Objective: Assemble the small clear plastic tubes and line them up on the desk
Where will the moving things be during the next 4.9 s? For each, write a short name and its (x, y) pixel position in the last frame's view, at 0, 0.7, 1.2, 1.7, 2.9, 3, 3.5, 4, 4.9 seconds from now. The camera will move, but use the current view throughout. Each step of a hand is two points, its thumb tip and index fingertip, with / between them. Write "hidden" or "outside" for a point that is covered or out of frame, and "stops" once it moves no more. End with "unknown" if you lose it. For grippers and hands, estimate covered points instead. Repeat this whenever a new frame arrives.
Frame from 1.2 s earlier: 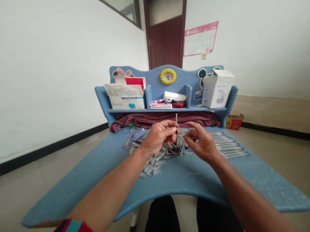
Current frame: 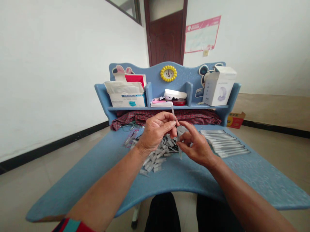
clear plastic pen barrel: (180, 149) (183, 147) (186, 143) (186, 145) (181, 146) (181, 146) (182, 146) stops
left hand: (178, 123)/(176, 120) (180, 133)/(181, 134) (179, 148)/(181, 151) (178, 149)/(181, 149) (178, 132)/(179, 130) (177, 132)/(179, 131) (175, 132)/(180, 133) stops
right hand: (179, 144)/(179, 123) (184, 138)/(185, 119) (189, 133)/(189, 120) (188, 136)/(185, 124) (181, 142)/(178, 130) (181, 142)/(177, 130) stops

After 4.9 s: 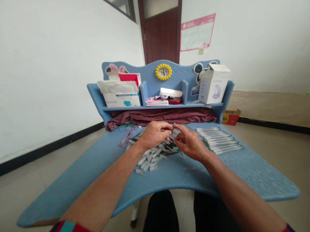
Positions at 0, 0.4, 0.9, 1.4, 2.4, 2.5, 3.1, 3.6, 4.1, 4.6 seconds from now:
clear plastic pen barrel: (179, 146) (178, 145) (179, 145) (178, 146) (178, 151) stops

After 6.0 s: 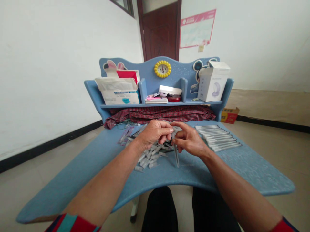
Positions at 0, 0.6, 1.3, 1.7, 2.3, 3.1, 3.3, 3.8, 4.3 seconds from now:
clear plastic pen barrel: (176, 151) (177, 153) (178, 154) (178, 154) (178, 154) (178, 153) (177, 153) (175, 145) (178, 140)
right hand: (174, 143)/(170, 126) (175, 143)/(169, 127) (175, 144)/(169, 129) (176, 144)/(170, 129) (176, 145)/(169, 130) (175, 144)/(169, 130) (175, 144)/(169, 129) (170, 144)/(172, 139) (172, 138)/(178, 140)

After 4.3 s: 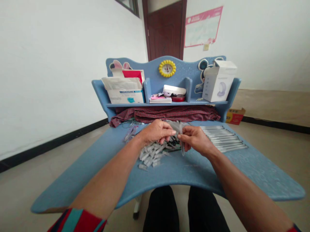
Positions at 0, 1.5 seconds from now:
clear plastic pen barrel: (182, 139) (190, 125)
left hand: (175, 135)/(173, 139) (179, 144)/(176, 144)
right hand: (176, 137)/(182, 140) (188, 121)/(190, 128)

